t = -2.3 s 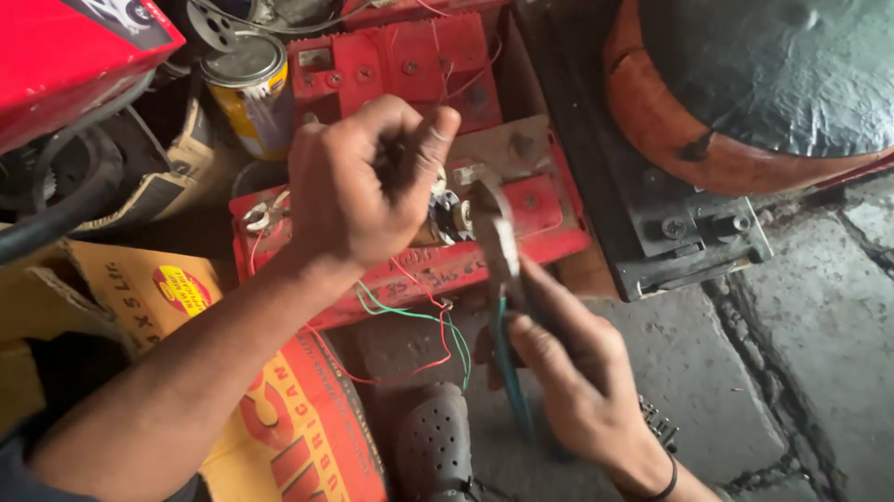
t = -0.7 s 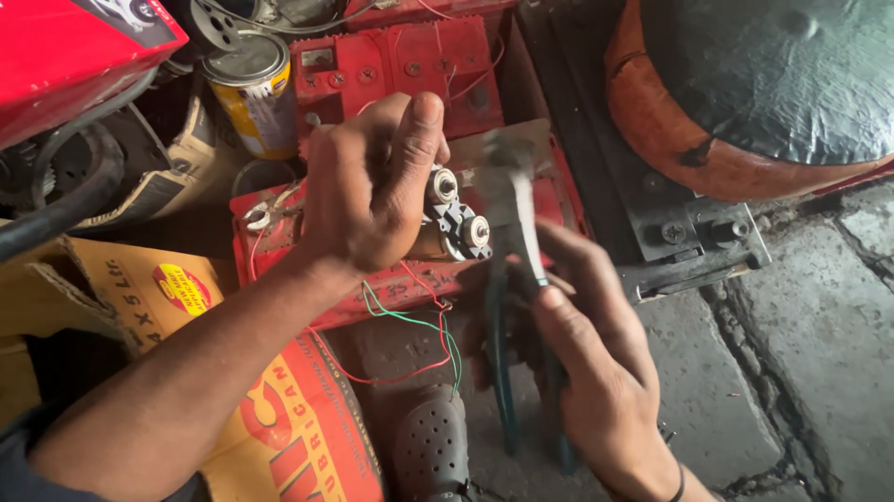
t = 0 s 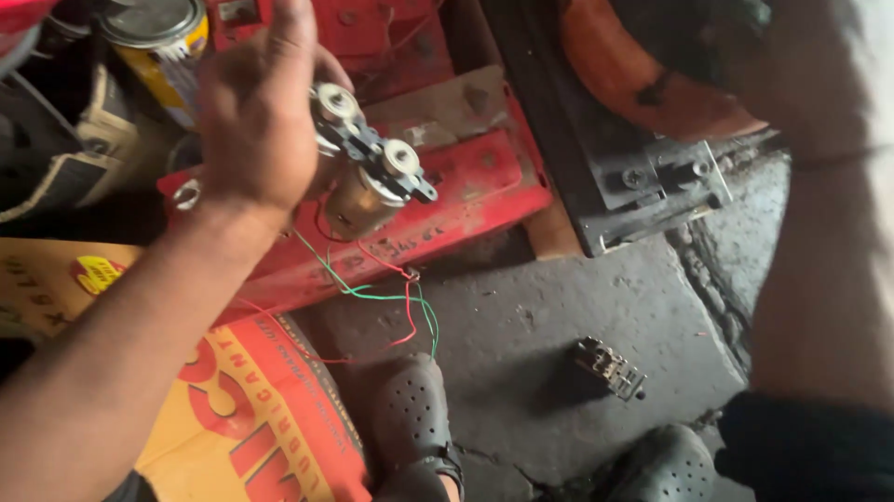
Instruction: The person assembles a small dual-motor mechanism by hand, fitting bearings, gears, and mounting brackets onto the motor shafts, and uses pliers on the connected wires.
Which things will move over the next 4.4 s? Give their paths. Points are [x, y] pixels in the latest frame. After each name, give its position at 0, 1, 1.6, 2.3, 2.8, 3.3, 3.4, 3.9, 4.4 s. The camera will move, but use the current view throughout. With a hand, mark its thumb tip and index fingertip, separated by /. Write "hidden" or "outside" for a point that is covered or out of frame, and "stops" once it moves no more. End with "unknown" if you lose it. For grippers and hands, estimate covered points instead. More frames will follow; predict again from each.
dual-motor assembly with white bearings: [358, 165] [339, 127] [336, 132] [376, 165] [379, 166] [379, 164] stops
thin green motor wires: [398, 296] [417, 280] [415, 281] [448, 270] [447, 272] [446, 273] [447, 273] [447, 269] [443, 265]
left hand: [288, 1]/[339, 93] outside/[294, 50] outside/[303, 49] [340, 21]/[349, 105] [354, 27]/[343, 111] [346, 24]/[346, 111] [340, 18]/[351, 106] [342, 23]/[349, 105] [352, 16]/[333, 108]
right hand: [732, 28]/[751, 4] [476, 321]/[461, 312] [459, 352]/[460, 344] [500, 89]/[501, 77] [490, 92]/[490, 83] [490, 90]/[493, 76] [489, 91]/[491, 87] [489, 95]/[486, 88] [488, 100]/[481, 85]

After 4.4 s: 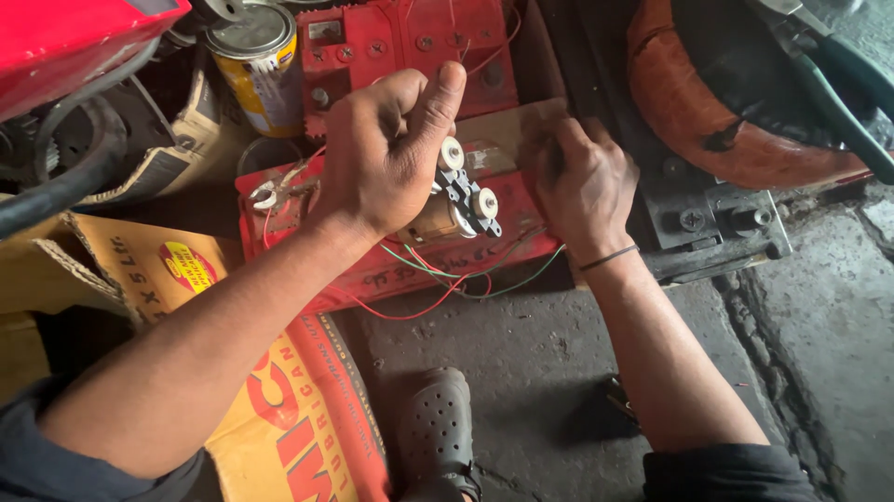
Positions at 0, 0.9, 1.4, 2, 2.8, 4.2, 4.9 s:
dual-motor assembly with white bearings: [450, 195] [451, 192] [449, 192] [449, 191] [460, 198] [480, 180] [480, 180]
thin green motor wires: [496, 293] [497, 291] [497, 290] [497, 290] [430, 301] [503, 292] [499, 284]
left hand: [456, 72]/[420, 144] [456, 73]/[416, 144] [454, 72]/[418, 142] [452, 73]/[423, 143] [454, 78]/[439, 142] [504, 173]/[473, 137] [515, 182]/[477, 151]
right hand: [549, 145]/[545, 131] [551, 144]/[548, 130] [551, 144]/[552, 133] [551, 147]/[555, 136] [481, 233]/[494, 191] [554, 132]/[553, 122] [534, 133]/[544, 127]

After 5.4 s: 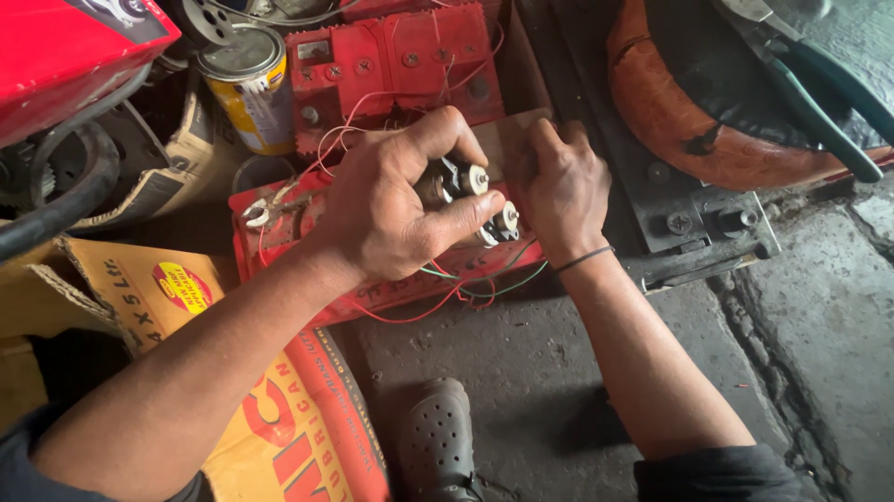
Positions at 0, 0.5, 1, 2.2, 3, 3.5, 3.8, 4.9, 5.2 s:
dual-motor assembly with white bearings: [468, 198] [474, 202] [476, 210] [484, 244] [486, 246] [486, 246] [486, 246] [479, 240] [478, 241]
left hand: [500, 200]/[463, 175] [505, 205]/[471, 177] [511, 214]/[476, 183] [509, 267]/[493, 222] [515, 267]/[494, 223] [514, 273]/[494, 224] [514, 273]/[494, 229] [512, 267]/[492, 222] [513, 270]/[489, 221]
right hand: [523, 148]/[534, 147] [526, 147]/[533, 141] [527, 152]/[536, 146] [531, 147]/[544, 131] [529, 148]/[536, 141] [534, 147]/[539, 135] [532, 146]/[537, 137] stops

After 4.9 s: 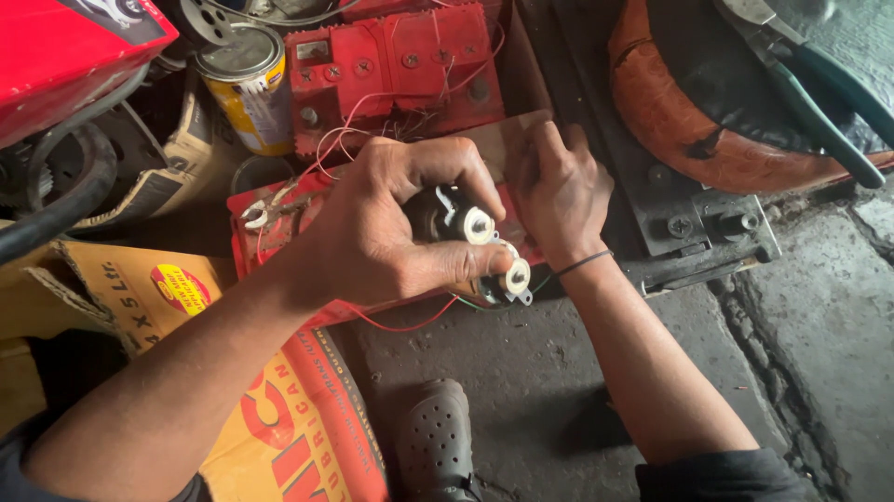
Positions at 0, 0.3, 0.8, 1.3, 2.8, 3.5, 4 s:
left hand: [509, 272]/[488, 226] [509, 275]/[485, 226] [509, 275]/[485, 228] [507, 275]/[480, 229] [504, 316]/[507, 194] [505, 303]/[485, 219] [507, 305]/[490, 232]
right hand: [528, 148]/[532, 143] [527, 149]/[532, 141] [527, 149]/[532, 138] [525, 150]/[531, 140] [495, 163]/[532, 144] [522, 156]/[531, 142] [525, 154]/[531, 140]

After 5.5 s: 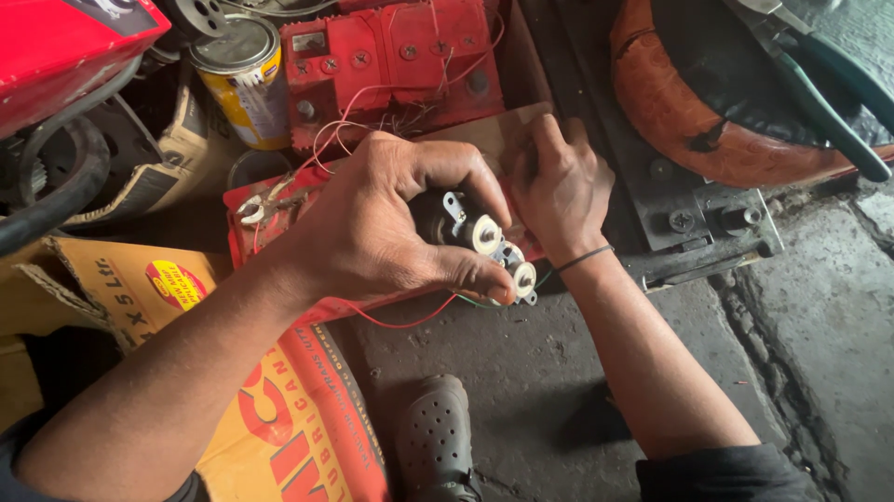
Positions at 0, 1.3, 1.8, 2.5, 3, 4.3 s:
thin green motor wires: [478, 303] [540, 277] [541, 277] [481, 304] stops

